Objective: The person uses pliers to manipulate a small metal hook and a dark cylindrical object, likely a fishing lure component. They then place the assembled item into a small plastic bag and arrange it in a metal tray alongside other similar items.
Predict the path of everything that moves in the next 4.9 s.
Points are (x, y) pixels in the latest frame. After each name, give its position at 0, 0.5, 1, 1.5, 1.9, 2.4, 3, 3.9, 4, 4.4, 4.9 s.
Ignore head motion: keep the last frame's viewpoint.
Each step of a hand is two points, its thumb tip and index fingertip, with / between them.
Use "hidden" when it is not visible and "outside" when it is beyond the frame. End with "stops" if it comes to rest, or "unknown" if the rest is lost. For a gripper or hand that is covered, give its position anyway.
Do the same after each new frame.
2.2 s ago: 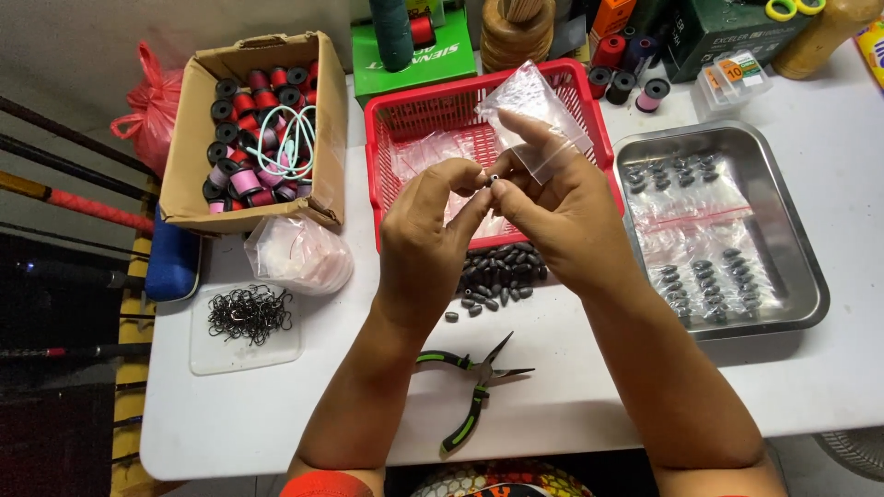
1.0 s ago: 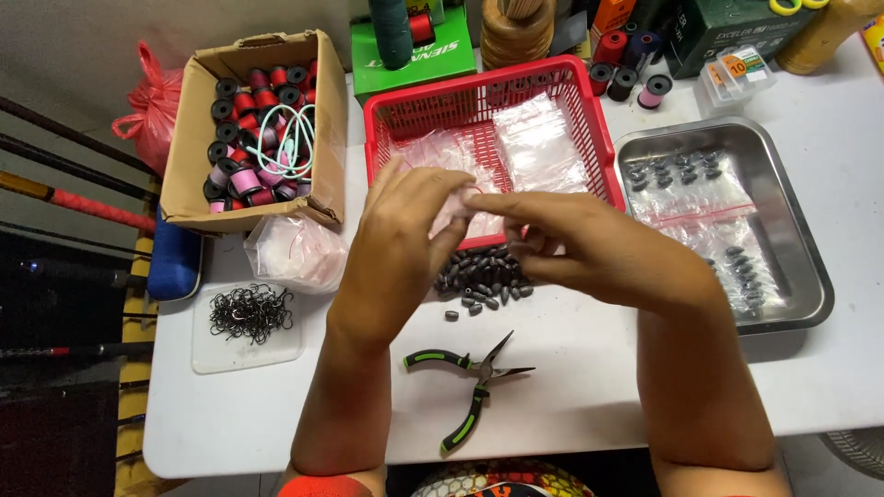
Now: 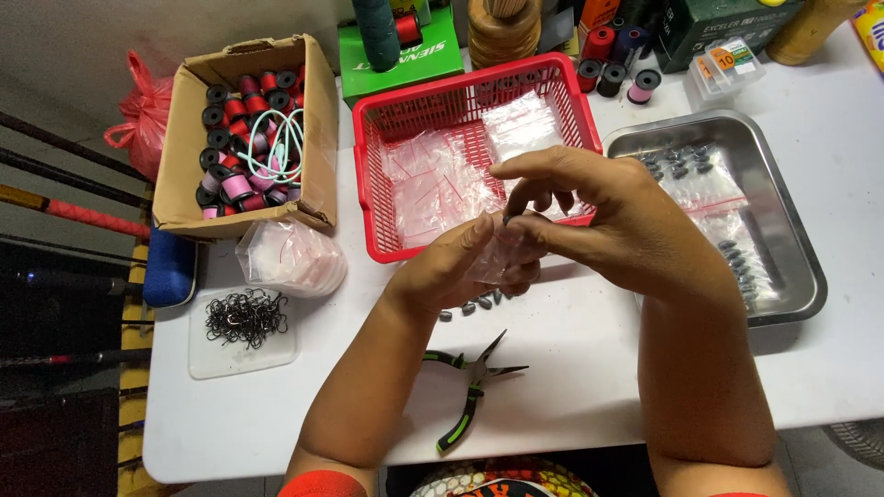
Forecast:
small clear zip bag: (496, 250) (496, 239) (513, 218) (490, 176) (481, 179) (473, 184) (477, 200) (467, 195) (468, 199) (464, 201) (456, 205)
dark oval fishing sinker: (506, 218) (509, 224) (513, 229) (492, 189) (480, 186) (482, 200) (484, 219) (467, 210) (468, 217) (463, 218) (454, 220)
left hand: (489, 217)/(525, 241) (479, 190)/(550, 222) (509, 216)/(524, 206) (473, 183)/(477, 178) (474, 189)/(480, 179) (457, 187)/(465, 181) (461, 193)/(470, 183) (462, 183)/(462, 183) (460, 184)/(460, 184) (452, 182)/(453, 183) (458, 186)/(450, 191)
right hand: (513, 228)/(495, 172) (506, 226)/(498, 209) (528, 205)/(528, 197) (504, 172)/(503, 172) (498, 172)/(495, 170) (493, 174)/(489, 171) (485, 184)/(484, 179) (459, 186)/(460, 180) (468, 186)/(470, 183) (464, 190)/(459, 183) (458, 196)/(448, 183)

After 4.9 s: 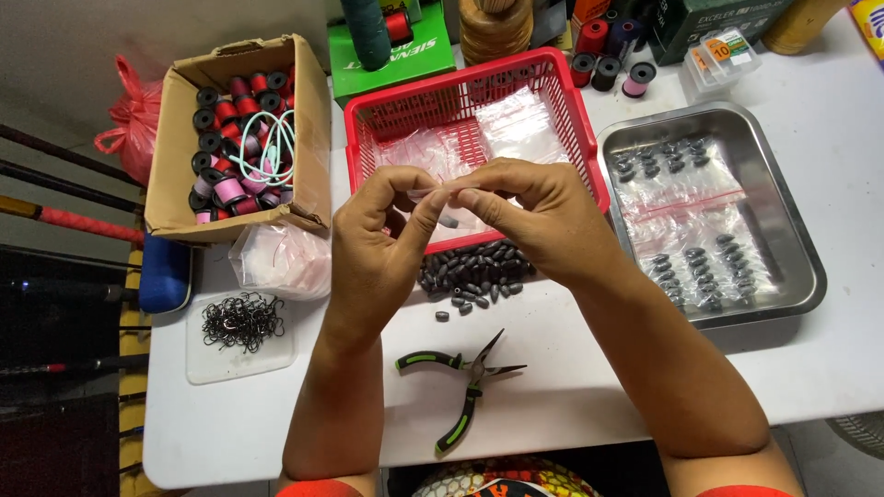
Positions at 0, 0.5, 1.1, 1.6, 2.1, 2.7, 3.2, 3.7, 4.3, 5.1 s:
small clear zip bag: (449, 206) (448, 208) (453, 220) (452, 221) (494, 237) (566, 225) (717, 155) (643, 175) (637, 197) (639, 192)
dark oval fishing sinker: (447, 221) (455, 223) (458, 232) hidden hidden (564, 239) (709, 173) (639, 182) (632, 183) (629, 178)
left hand: (451, 187)/(443, 192) (456, 196)/(450, 198) (447, 215)/(445, 210) (455, 207)/(457, 201) (484, 237)/(489, 218) (550, 268)/(536, 230) (487, 333)/(489, 308) (484, 329)/(485, 308) (485, 327)/(485, 304) (416, 374)/(412, 337)
right hand: (451, 197)/(440, 183) (456, 197)/(453, 188) (466, 204)/(460, 194) (455, 225)/(456, 209) (508, 233)/(494, 224) (593, 224)/(592, 219) (738, 160)/(718, 138) (669, 166)/(646, 166) (652, 219)/(639, 198) (656, 214)/(649, 177)

